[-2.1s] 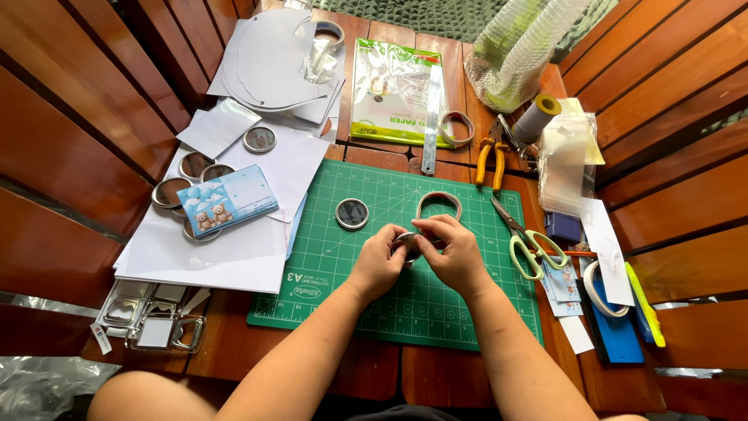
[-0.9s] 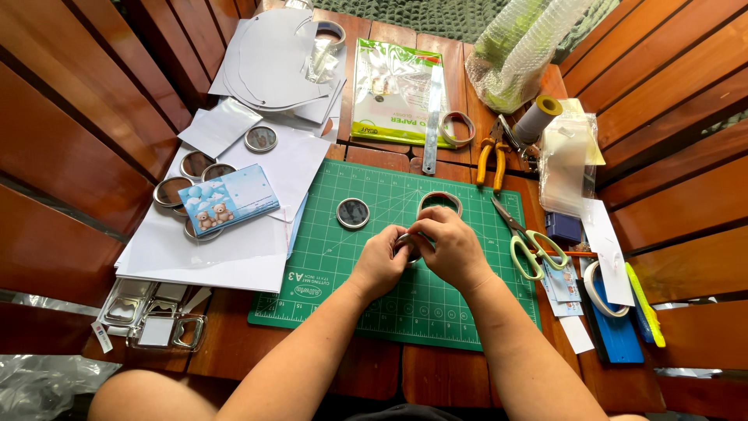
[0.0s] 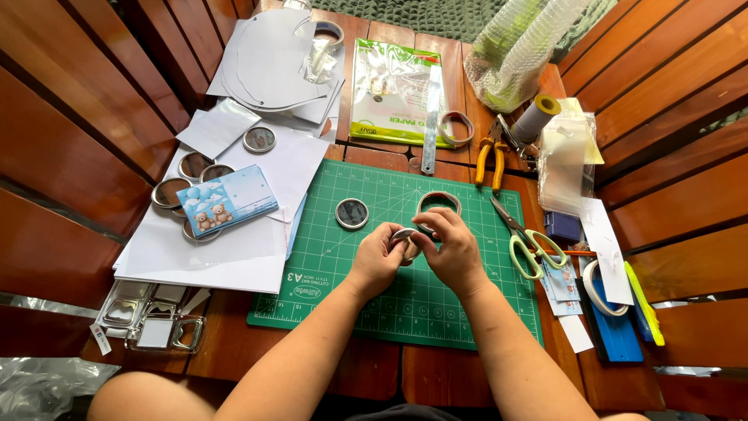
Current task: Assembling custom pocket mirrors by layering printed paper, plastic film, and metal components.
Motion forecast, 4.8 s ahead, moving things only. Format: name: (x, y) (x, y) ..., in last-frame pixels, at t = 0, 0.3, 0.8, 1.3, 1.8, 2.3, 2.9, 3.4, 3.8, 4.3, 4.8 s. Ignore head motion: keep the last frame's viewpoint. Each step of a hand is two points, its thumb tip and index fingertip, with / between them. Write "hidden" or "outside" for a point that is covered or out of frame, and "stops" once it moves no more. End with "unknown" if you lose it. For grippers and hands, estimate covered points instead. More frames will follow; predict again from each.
round pocket mirror with printed picture: (406, 244) (404, 246) (406, 245) (406, 243) (405, 244) (401, 238) (393, 232) (393, 245) (392, 248) stops
left hand: (410, 244)/(412, 237) (410, 247)/(413, 237) (406, 245)/(409, 237) (407, 247)/(409, 239) (407, 248)/(408, 239) (401, 236)/(402, 230) (392, 231)/(394, 221) (394, 234)/(410, 227) (392, 230)/(405, 241) (394, 232)/(409, 242) (397, 232)/(418, 235)
right hand: (411, 231)/(413, 222) (410, 231)/(404, 229) (415, 234)/(419, 228) (414, 238)/(415, 232) (414, 235)/(413, 236) (433, 234)/(432, 235) (499, 235)/(496, 228) (389, 269)/(399, 237) (387, 270)/(396, 240) stops

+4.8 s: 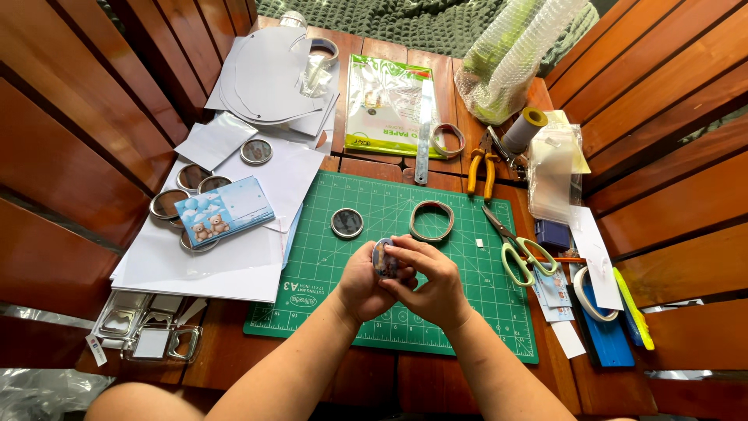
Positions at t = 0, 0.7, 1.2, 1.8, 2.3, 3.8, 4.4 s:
round pocket mirror with printed picture: (385, 258) (420, 231) (437, 220) (443, 226) (444, 226) (443, 265) (421, 268)
blue teddy bear card: hidden hidden hidden hidden (213, 168) (407, 269) (401, 268)
left hand: (392, 242)/(412, 244) (233, 217)/(207, 190) (229, 215)/(211, 185) (243, 195)/(229, 185) (208, 154)/(199, 149) (392, 291)/(394, 266) (392, 290)/(393, 265)
right hand: (381, 280)/(387, 249) (414, 249)/(423, 225) (436, 236)/(440, 217) (446, 238)/(448, 220) (446, 239)/(449, 221) (437, 283)/(443, 256) (420, 286)/(422, 257)

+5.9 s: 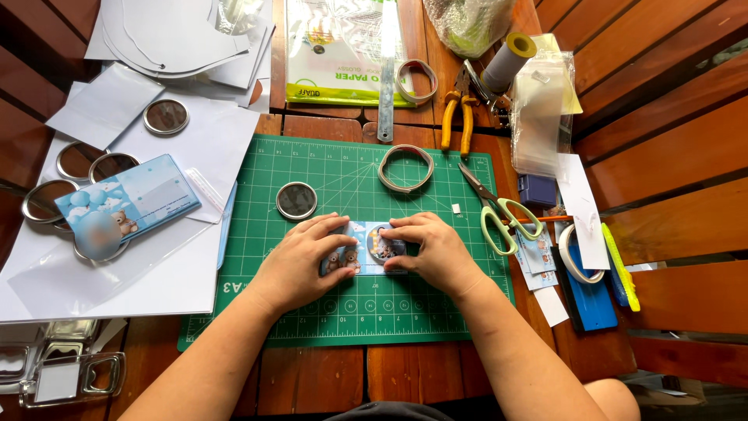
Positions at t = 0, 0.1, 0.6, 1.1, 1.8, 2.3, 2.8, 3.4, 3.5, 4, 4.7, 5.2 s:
round pocket mirror with printed picture: (385, 243) (384, 243) (385, 243) (386, 243) (385, 244) (385, 245) (385, 244) (386, 244) (386, 244) (385, 244) (386, 244) (400, 248)
left hand: (351, 275)/(353, 247) (351, 275)/(353, 247) (351, 275)/(353, 247) (352, 275)/(352, 247) (351, 275)/(353, 246) (351, 275)/(353, 247) (352, 275)/(353, 247) (351, 275)/(353, 247) (351, 275)/(353, 245) (351, 275)/(353, 246) (351, 275)/(354, 245) (389, 261)/(397, 230)
right hand: (384, 267)/(385, 235) (383, 269)/(386, 235) (382, 268)/(385, 234) (383, 267)/(387, 234) (383, 267)/(386, 236) (386, 266)/(384, 235) (387, 263)/(385, 235) (386, 263)/(384, 235) (387, 263)/(385, 235) (387, 262)/(385, 234) (387, 256)/(382, 238) (396, 261)/(400, 201)

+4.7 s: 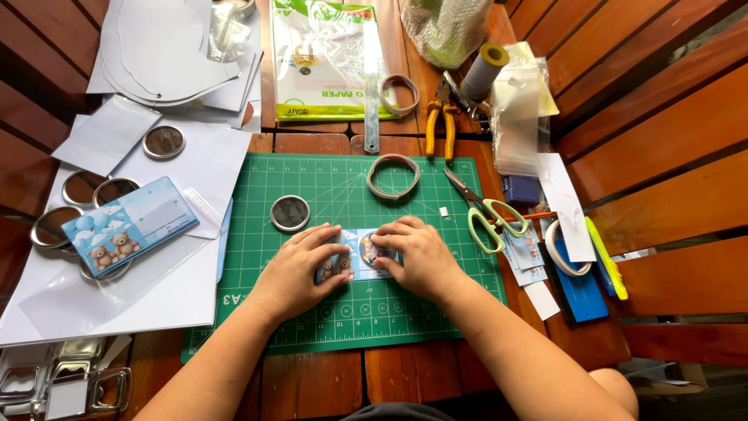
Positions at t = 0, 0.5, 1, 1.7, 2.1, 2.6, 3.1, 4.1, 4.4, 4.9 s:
clear plastic sleeve: hidden hidden hidden (521, 142) (483, 202) (580, 136) (461, 206) (446, 249) stops
small white tape backing scrap: (444, 212) (444, 212) (444, 212) (444, 212) (444, 212) (444, 212) (444, 212) (444, 212) (432, 173) hidden
left hand: (344, 281)/(345, 252) (380, 266)/(386, 235) (385, 260)/(387, 255) (388, 258)/(385, 243) (390, 257)/(386, 247) (390, 264)/(386, 251) (389, 265)/(385, 248) (393, 256)/(391, 240) stops
right hand: (378, 261)/(373, 244) (386, 265)/(387, 208) (506, 175)/(514, 155) (528, 175)/(520, 173) (483, 201)/(480, 205) (614, 135)/(617, 139) (470, 178)/(478, 174) (414, 275)/(426, 271) (431, 172)/(420, 158) (428, 171)/(430, 172)

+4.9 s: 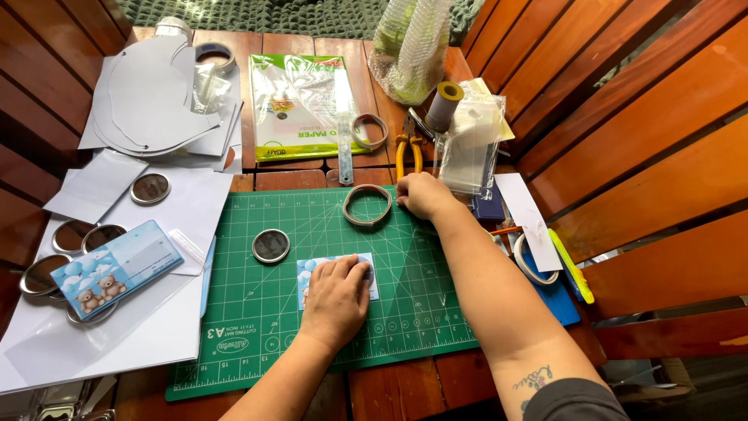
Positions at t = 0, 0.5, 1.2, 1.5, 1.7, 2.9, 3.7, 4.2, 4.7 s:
clear plastic sleeve: (418, 271) (418, 271) (418, 271) (418, 271) (418, 271) (435, 239) (376, 247) (357, 241) (349, 241)
left hand: (368, 281)/(367, 267) (371, 285)/(371, 266) (369, 282)/(371, 265) (370, 283)/(369, 264) (368, 284)/(370, 266) (365, 286)/(366, 266) (373, 248)/(359, 226) (340, 233)/(343, 240) (337, 241)/(338, 246)
right hand: (399, 199)/(401, 200) outside (650, 355)/(649, 350) outside outside (422, 225)/(425, 219) (372, 232)/(372, 224) (360, 226)/(361, 203) (350, 255)/(349, 213)

